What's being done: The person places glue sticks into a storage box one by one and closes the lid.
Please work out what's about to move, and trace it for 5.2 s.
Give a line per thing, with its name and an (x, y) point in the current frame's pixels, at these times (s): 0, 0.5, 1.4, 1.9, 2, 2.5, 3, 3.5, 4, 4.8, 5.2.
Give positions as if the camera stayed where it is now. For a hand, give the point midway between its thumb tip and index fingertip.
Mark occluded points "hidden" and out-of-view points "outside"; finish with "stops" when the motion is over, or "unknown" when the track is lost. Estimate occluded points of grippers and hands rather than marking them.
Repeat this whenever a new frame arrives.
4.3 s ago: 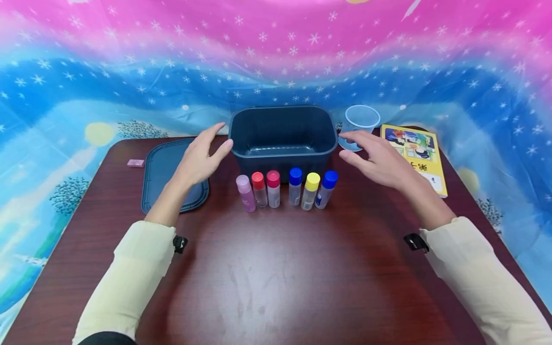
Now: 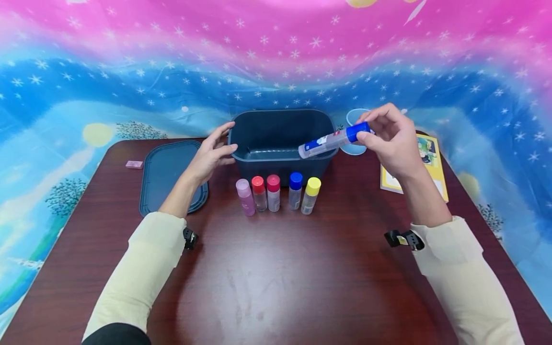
blue-capped glue stick with printed label: (334, 141) (321, 124) (300, 122) (288, 126) (286, 127) (278, 130) (273, 136) (271, 138) stops
right hand: (366, 128) (345, 106) (315, 103) (300, 108) (296, 109) (282, 112) (273, 118) (269, 121) (266, 124) (272, 122) (279, 118)

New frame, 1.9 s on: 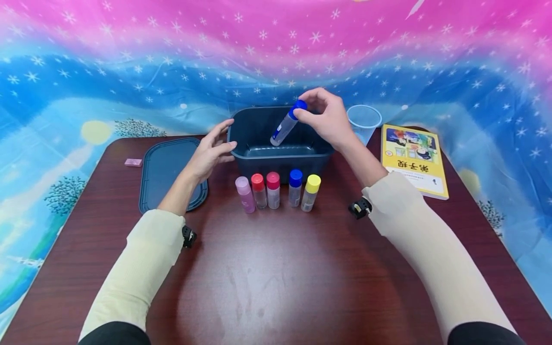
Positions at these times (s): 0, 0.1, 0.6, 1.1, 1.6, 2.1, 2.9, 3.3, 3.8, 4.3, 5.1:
blue-capped glue stick with printed label: (288, 123) (286, 124) (277, 127) (272, 133) (270, 135) (267, 136) stops
right hand: (300, 104) (296, 106) (282, 109) (273, 115) (269, 118) (265, 121) (271, 119) (278, 115) (296, 113) (316, 129) (319, 159)

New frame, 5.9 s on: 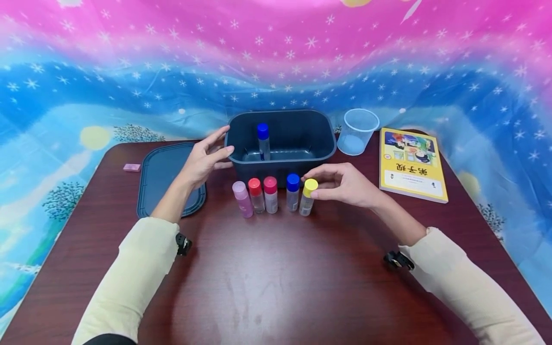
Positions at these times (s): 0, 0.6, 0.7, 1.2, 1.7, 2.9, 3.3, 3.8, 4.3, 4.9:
yellow-capped glue stick: (308, 196) (310, 195) (311, 195) (319, 179) (322, 162) (315, 144) (311, 137) (305, 135) (301, 132) (299, 131)
right hand: (311, 186) (314, 185) (315, 183) (328, 163) (335, 146) (342, 125) (336, 119) (325, 117) (318, 114) (309, 114)

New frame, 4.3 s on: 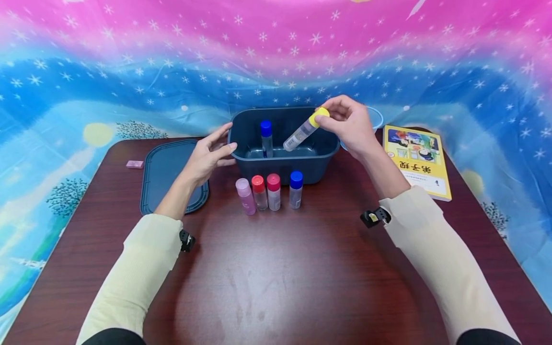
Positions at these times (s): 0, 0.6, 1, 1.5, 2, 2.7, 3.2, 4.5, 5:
yellow-capped glue stick: (305, 129) (303, 128) (294, 127) (291, 132) stops
right hand: (322, 112) (313, 112) (299, 109) (293, 114) (288, 118) (289, 121) (291, 118) (295, 117) (293, 146)

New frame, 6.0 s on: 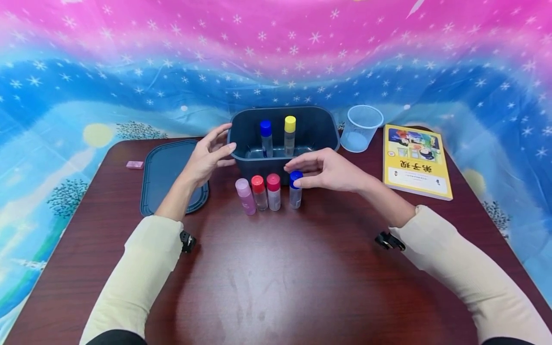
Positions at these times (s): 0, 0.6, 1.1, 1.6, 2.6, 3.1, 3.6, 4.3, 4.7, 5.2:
blue-capped clear glue stick: (296, 190) (296, 189) (300, 183) (300, 170) (301, 150) (300, 134) (298, 132) (296, 133) (299, 135) (300, 137)
right hand: (293, 176) (293, 180) (301, 174) (308, 161) (322, 135) (326, 118) (317, 112) (302, 114) (299, 121) (301, 124)

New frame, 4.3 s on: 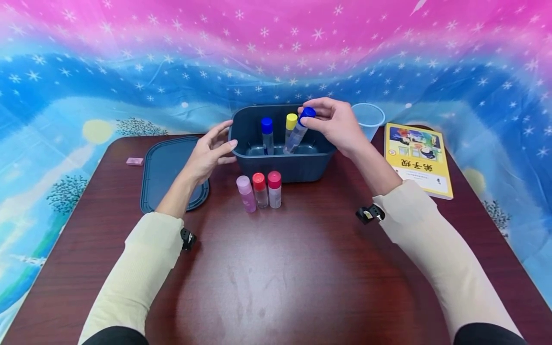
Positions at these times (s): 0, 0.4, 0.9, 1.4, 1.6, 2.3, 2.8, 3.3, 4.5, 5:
right hand: (304, 112) (301, 118) (302, 122) (302, 123) (302, 123) (306, 117) (307, 111) (299, 117) (280, 153) (274, 173)

